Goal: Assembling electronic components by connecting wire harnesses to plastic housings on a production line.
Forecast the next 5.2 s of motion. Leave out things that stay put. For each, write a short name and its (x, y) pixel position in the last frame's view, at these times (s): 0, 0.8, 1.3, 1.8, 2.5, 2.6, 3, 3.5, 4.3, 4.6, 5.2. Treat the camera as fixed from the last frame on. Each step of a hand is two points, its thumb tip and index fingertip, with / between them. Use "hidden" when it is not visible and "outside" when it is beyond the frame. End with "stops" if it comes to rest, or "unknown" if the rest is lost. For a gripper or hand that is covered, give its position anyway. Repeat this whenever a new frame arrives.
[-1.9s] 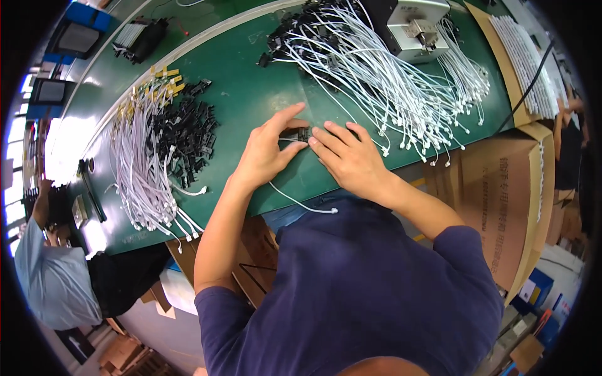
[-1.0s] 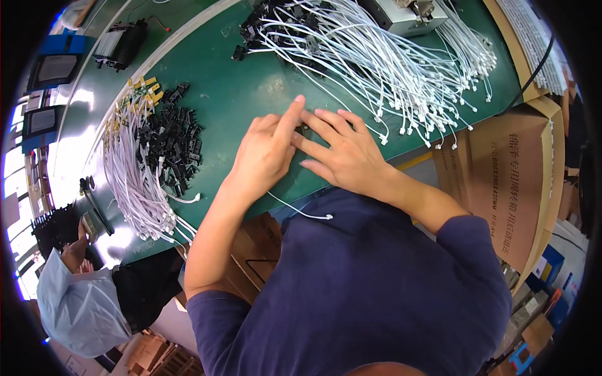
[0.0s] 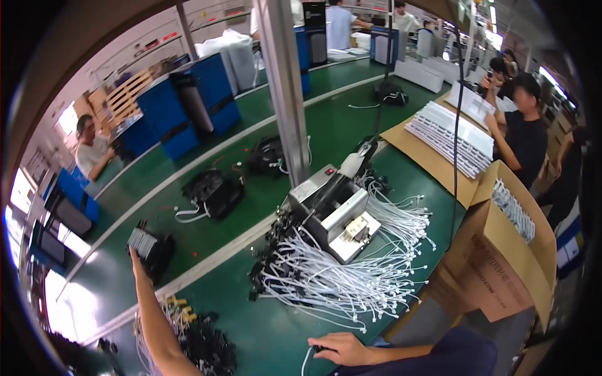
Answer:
small black connector with white cable: (320, 349) (359, 316) (382, 304) outside (302, 344) (303, 346) (307, 342) (304, 341) stops
black fan housing with heatsink: (150, 250) (128, 270) (280, 338) (308, 342) (315, 351) (321, 347) (318, 343) (313, 346) (311, 341) stops
green circuit board with white cable: hidden hidden hidden hidden hidden hidden hidden hidden (130, 317) (150, 310) hidden
left hand: (129, 249)/(137, 249) (111, 287)/(118, 272) (273, 365)/(245, 317) (299, 375)/(290, 352) outside/(295, 349) outside/(295, 345) (275, 367)/(259, 341) (191, 309)/(189, 304) (134, 319)/(129, 315) (153, 314)/(148, 307) unknown
right hand: (316, 356)/(309, 342) (362, 312)/(340, 308) (405, 277)/(367, 274) outside (315, 339)/(302, 328) (318, 338)/(304, 328) (323, 334)/(312, 322) (321, 335)/(308, 321) (317, 331)/(307, 318) stops

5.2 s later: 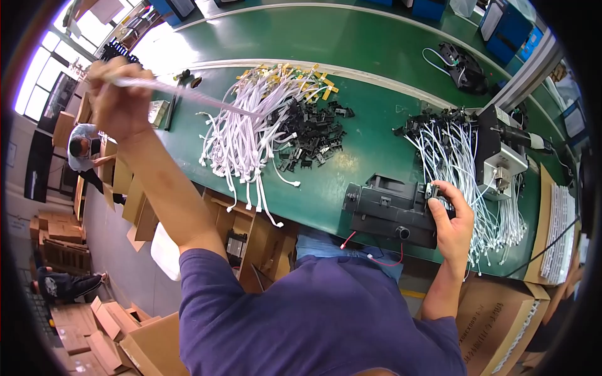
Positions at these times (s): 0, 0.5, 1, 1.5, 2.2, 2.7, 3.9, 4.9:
black fan housing with heatsink: (394, 211) (406, 209) (401, 217) (402, 217) (401, 215) (413, 215) (417, 211) (408, 213)
green circuit board with white cable: (102, 79) (413, 212) (420, 200) (421, 197) (420, 194) (418, 194) (421, 191) (426, 194)
black electric screwdriver: (525, 139) (525, 139) (525, 139) (525, 139) (525, 139) (525, 139) (550, 192) (491, 136)
left hand: (110, 89)/(101, 76) (403, 217)/(404, 197) (404, 207)/(414, 202) (405, 204)/(416, 197) (404, 203)/(417, 196) (401, 202)/(415, 195) (400, 196)/(413, 190) (402, 204)/(420, 197)
right hand: (432, 201)/(437, 185) (430, 200)/(432, 180) (429, 204)/(432, 184) (428, 203)/(432, 183) (428, 202)/(431, 181) (536, 152)/(537, 161) (575, 207)/(553, 163) (574, 131)/(476, 85)

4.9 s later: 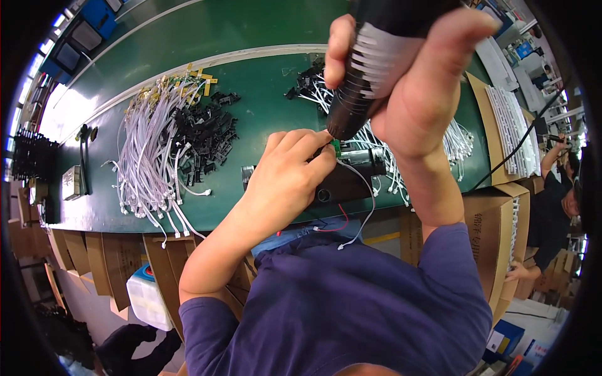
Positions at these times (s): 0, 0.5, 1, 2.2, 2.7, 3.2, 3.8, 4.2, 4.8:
black fan housing with heatsink: (325, 177) (324, 179) (327, 182) (295, 164) (299, 160) (310, 174) outside outside (175, 29)
green circuit board with white cable: (336, 148) (336, 149) (338, 154) (306, 137) (306, 129) (308, 144) hidden hidden hidden
black electric screwdriver: (384, 52) (411, 63) (423, 84) (436, 48) stops
left hand: (314, 170)/(330, 154) (323, 172)/(329, 159) (323, 177)/(332, 163) (284, 150)/(292, 92) (307, 167)/(286, 82) (287, 207)/(328, 140) (205, 74)/(223, 76) (296, 82)/(291, 97) (300, 105)/(297, 103)
right hand: outside (519, 107)/(361, 35) (522, 97)/(357, 36) (372, 146)/(386, 140) (357, 184)/(360, 167) (351, 194)/(356, 145) (417, 72)/(431, 10) outside (186, 29)/(177, 21)

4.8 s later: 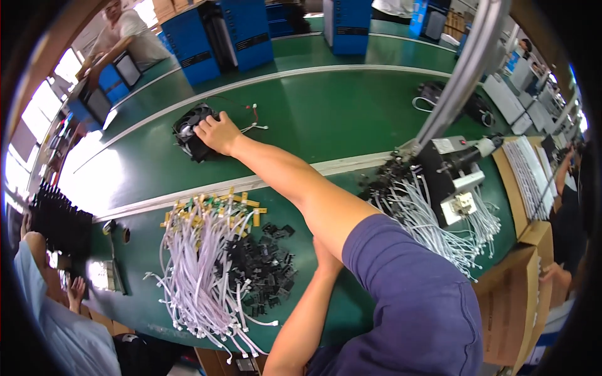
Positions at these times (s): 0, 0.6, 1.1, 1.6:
left hand: (346, 228)/(341, 223) (321, 209)/(318, 218) (318, 214)/(319, 227) (318, 218)/(317, 224)
right hand: (211, 135)/(200, 125) (305, 177)/(305, 174) (328, 225)/(323, 230) (350, 248)/(349, 242)

